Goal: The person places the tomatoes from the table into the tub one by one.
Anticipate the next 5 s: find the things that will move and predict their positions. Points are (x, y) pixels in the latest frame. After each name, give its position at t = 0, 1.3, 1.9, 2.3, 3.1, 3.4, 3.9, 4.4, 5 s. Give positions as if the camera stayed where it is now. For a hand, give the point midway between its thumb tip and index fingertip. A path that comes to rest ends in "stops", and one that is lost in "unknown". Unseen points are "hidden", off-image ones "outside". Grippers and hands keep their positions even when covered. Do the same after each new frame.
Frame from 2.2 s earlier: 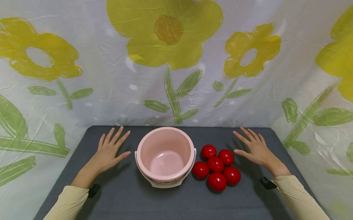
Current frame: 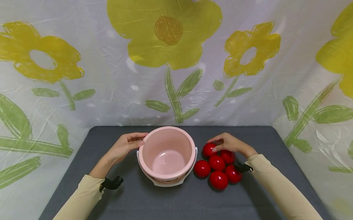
red tomato: (210, 150) (187, 130) (171, 136) (164, 139) (158, 152) (179, 161) stops
right hand: (206, 146) (185, 127) (168, 131) (161, 135) (152, 147) (152, 149) (152, 146) (164, 136) (201, 131)

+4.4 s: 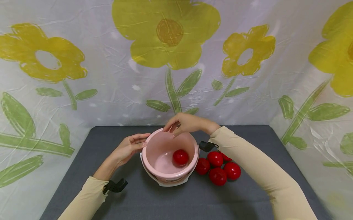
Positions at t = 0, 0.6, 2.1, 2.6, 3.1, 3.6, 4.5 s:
red tomato: (227, 157) (227, 157) (227, 153) (227, 153) (228, 145) (228, 132) (209, 121)
right hand: (165, 134) (201, 130) (220, 150) (220, 150) (221, 142) (221, 129) (201, 119)

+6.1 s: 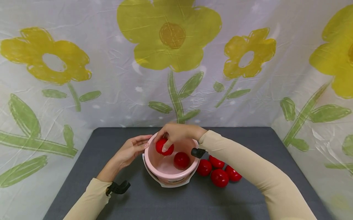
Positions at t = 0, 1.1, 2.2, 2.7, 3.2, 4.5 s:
red tomato: (164, 146) (168, 158) stops
red tomato: (217, 162) (217, 162) (217, 162) (217, 162) (217, 160) (218, 129)
right hand: (155, 146) (156, 144) (206, 136) (210, 153) (209, 157) (209, 126)

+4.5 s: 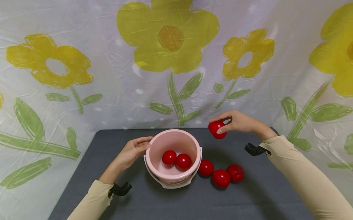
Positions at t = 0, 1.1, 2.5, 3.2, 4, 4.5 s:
red tomato: (217, 129) (171, 133) (165, 149) (165, 158) (177, 172) (177, 172)
right hand: (209, 127) (163, 132) (156, 150) (155, 153) (159, 145) (175, 132)

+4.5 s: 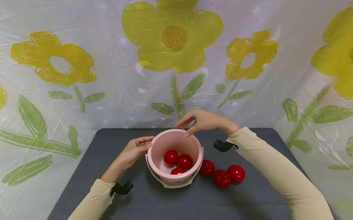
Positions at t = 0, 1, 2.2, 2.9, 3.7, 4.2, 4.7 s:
red tomato: (207, 168) (207, 168) (206, 169) (207, 167) (213, 144) (208, 136) (188, 135)
right hand: (177, 131) (203, 154) (203, 163) (202, 163) (210, 142) (205, 133) (184, 132)

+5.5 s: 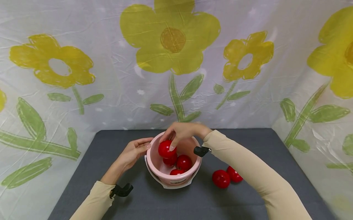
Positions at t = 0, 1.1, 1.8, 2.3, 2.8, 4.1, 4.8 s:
red tomato: (167, 149) (164, 166) stops
red tomato: (234, 175) (234, 175) (234, 175) (234, 175) (234, 175) (236, 173) (237, 163)
right hand: (162, 145) (157, 157) (169, 141) (201, 141) (224, 156) (230, 169) (231, 160)

